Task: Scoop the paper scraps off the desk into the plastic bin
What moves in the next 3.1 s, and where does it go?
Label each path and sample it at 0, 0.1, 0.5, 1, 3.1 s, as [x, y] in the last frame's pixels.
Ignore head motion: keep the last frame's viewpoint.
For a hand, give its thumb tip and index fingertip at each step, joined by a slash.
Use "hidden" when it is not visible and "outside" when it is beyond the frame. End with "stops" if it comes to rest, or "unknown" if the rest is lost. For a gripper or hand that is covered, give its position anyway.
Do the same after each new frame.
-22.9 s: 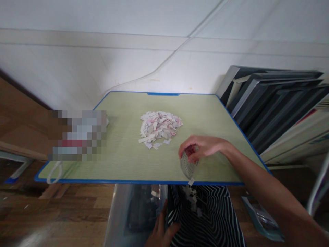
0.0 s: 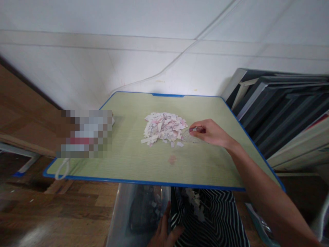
clear plastic protractor: [190, 136] [192, 136] [194, 140] [198, 160] [190, 148]
small white paper scrap: [180, 144] [182, 145] [187, 148] [194, 173] hidden
small white paper scrap: [173, 144] [173, 144] [173, 144] [173, 144] [182, 157]
right hand: [190, 133]/[189, 135] [192, 134]/[191, 136] [193, 137]/[194, 140] [194, 156]/[192, 157] [191, 146]/[190, 145]

